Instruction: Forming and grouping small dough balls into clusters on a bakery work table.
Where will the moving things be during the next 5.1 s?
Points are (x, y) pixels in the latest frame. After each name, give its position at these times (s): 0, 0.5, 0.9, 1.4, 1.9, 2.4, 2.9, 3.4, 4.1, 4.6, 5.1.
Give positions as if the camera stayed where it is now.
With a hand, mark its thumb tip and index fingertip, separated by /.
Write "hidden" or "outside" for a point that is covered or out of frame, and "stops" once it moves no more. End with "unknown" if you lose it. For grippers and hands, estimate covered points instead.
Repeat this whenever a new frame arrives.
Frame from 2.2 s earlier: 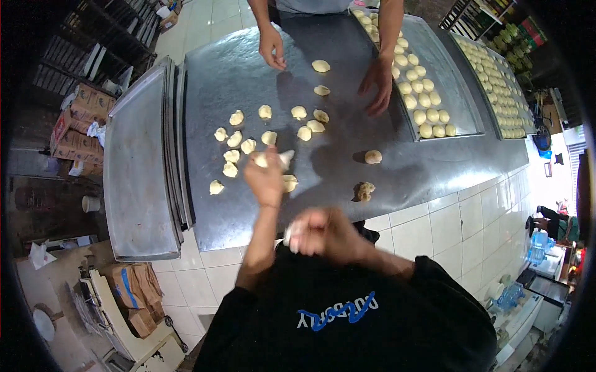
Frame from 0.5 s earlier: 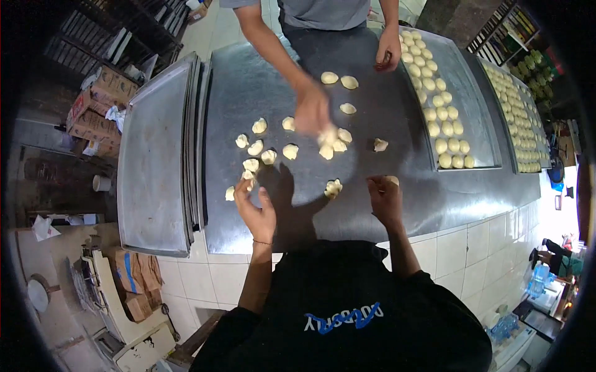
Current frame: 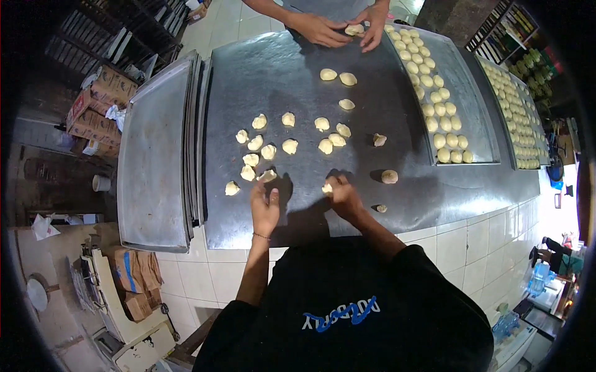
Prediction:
rounded dough piece: (389, 177) (389, 177) (389, 177) (327, 209) hidden hidden hidden hidden hidden hidden hidden
dough scrap: (381, 208) (404, 201) (421, 196) (415, 202) stops
dough piece: (267, 176) (267, 176) (267, 176) (267, 176) (267, 176) (267, 176) (274, 216) hidden hidden hidden hidden
left hand: (276, 189)/(266, 176) (329, 208)/(330, 199) (309, 217)/(312, 210) (315, 208)/(317, 200) (275, 213)/(282, 219) (204, 166)/(198, 161) (264, 208)/(271, 210) (248, 188)/(251, 192) (255, 210)/(259, 206) (254, 209)/(254, 205) (298, 217)/(299, 198)
right hand: (326, 190)/(329, 181) (368, 214)/(375, 205) (412, 198)/(416, 183) (324, 218)/(322, 198) (282, 205)/(288, 210) (327, 222)/(325, 210) (270, 220)/(268, 214) (288, 221)/(290, 227) (349, 192)/(351, 194) (356, 196)/(359, 194) (312, 214)/(308, 193)

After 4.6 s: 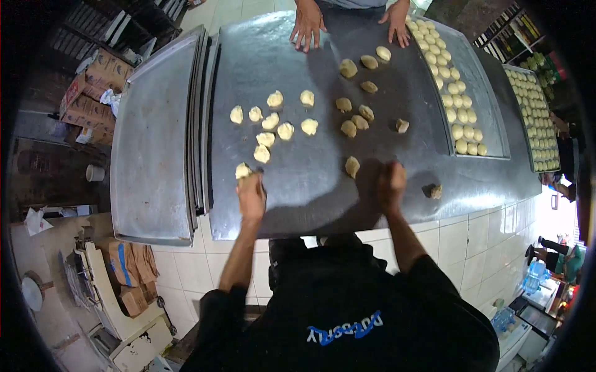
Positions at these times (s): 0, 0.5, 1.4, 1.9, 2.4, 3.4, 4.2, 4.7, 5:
dough piece: (352, 166) (352, 166) (326, 218) hidden hidden hidden hidden hidden hidden
left hand: (266, 195)/(266, 191) (316, 204)/(318, 183) (316, 206)/(319, 211) (271, 190)/(268, 192) (279, 191)/(282, 187) (310, 206)/(299, 174) (304, 177)/(305, 183) (272, 195)/(270, 188) (274, 201)/(278, 194)
right hand: (376, 184)/(379, 182) (331, 202)/(329, 178) (329, 208)/(332, 206) (371, 195)/(369, 193) (370, 179)/(371, 177) (321, 184)/(317, 170) (329, 192)/(330, 192) (370, 188)/(372, 186) (370, 182)/(370, 184)

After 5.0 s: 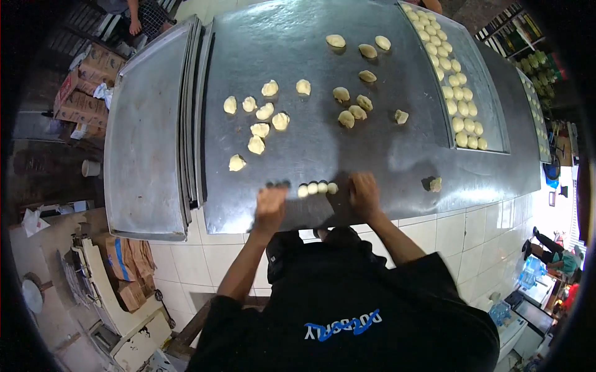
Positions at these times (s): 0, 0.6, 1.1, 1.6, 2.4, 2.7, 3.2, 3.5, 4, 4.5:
dough piece: (237, 163) (237, 163) (237, 163) (312, 182) hidden hidden hidden hidden hidden hidden
dough piece: (280, 121) (280, 121) (280, 121) (280, 121) (280, 121) (280, 121) (280, 121) (280, 121) (280, 176) hidden
left hand: (269, 192)/(273, 185) (298, 181)/(292, 163) (283, 175)/(274, 158) (308, 182)/(319, 189) (269, 178)/(269, 171) (266, 182)/(270, 176) (272, 188)/(264, 176) (302, 182)/(295, 163) (267, 182)/(273, 179) (284, 164)/(282, 172)
right hand: (367, 173)/(367, 175) (338, 179)/(343, 153) (344, 175)/(344, 155) (317, 181)/(320, 182) (372, 177)/(374, 168) (364, 177)/(363, 176) (358, 180)/(367, 161) (329, 181)/(331, 155) (285, 180)/(282, 169) (319, 206)/(318, 209)

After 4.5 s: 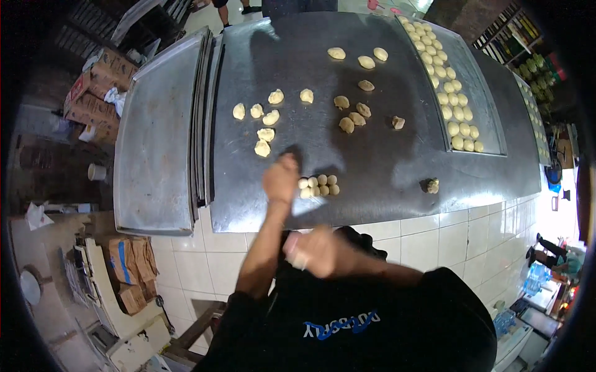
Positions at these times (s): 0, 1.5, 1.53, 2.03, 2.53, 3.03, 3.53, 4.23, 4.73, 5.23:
dough piece: (346, 125) (346, 125) (346, 125) (321, 184) hidden hidden hidden hidden hidden hidden
left hand: (288, 165)/(287, 174) (312, 178)/(309, 160) (311, 180)/(307, 160) (313, 178)/(316, 180) (269, 160)/(271, 165) (272, 190)/(277, 183) (264, 193)/(265, 186) (306, 177)/(308, 163) (279, 174)/(277, 160) (309, 153)/(320, 156)
right hand: (320, 203)/(320, 206) (323, 173)/(323, 152) (325, 173)/(324, 153) (326, 184)/(330, 174) (311, 218)/(313, 219) (369, 182)/(369, 178) (363, 180)/(366, 176) (330, 174)/(323, 155) (373, 164)/(368, 150) (321, 208)/(314, 209)

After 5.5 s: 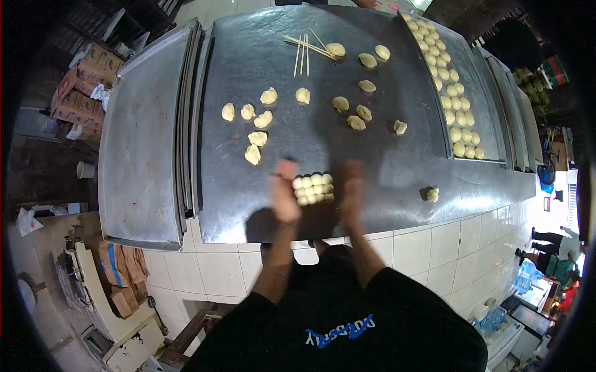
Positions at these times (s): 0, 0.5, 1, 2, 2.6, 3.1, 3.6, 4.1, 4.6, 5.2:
cluster of small dough balls: (314, 189) (304, 186) (150, 207) stops
small dough ball: hidden hidden hidden (265, 300) hidden hidden (310, 182) stops
left hand: (278, 169)/(284, 156) (301, 208)/(294, 173) (136, 221)/(115, 191) (266, 155)/(267, 166) (255, 187)/(259, 179) (252, 185)/(256, 179) (288, 189)/(283, 167) (282, 180)/(262, 159) (295, 173)/(296, 179) (263, 195)/(269, 188)
right hand: (360, 189)/(348, 167) (301, 206)/(299, 179) (193, 176)/(199, 155) (285, 224)/(291, 220) (345, 187)/(345, 181) (345, 173)/(347, 172) (319, 178)/(322, 160) (343, 126)/(355, 115) (300, 201)/(307, 198) (352, 184)/(353, 181)

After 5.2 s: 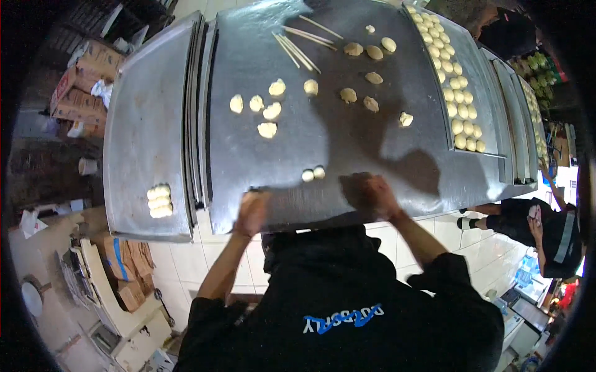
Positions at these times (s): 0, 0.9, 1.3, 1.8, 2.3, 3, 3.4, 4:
dough piece: (371, 104) (371, 104) (371, 104) (371, 104) (371, 104) (371, 104) (371, 104) (348, 110)
left hand: (273, 185)/(278, 179) (302, 179)/(304, 161) (305, 179)/(286, 149) (309, 187)/(316, 182) (257, 193)/(254, 180) (255, 178)/(252, 173) (298, 163)/(292, 147) (284, 153)/(275, 140)
right hand: (359, 174)/(359, 171) (324, 172)/(319, 159) (339, 111)/(341, 98) (324, 185)/(325, 177) (374, 181)/(381, 166) (369, 171)/(372, 163) (331, 155)/(337, 133) (344, 119)/(346, 112)

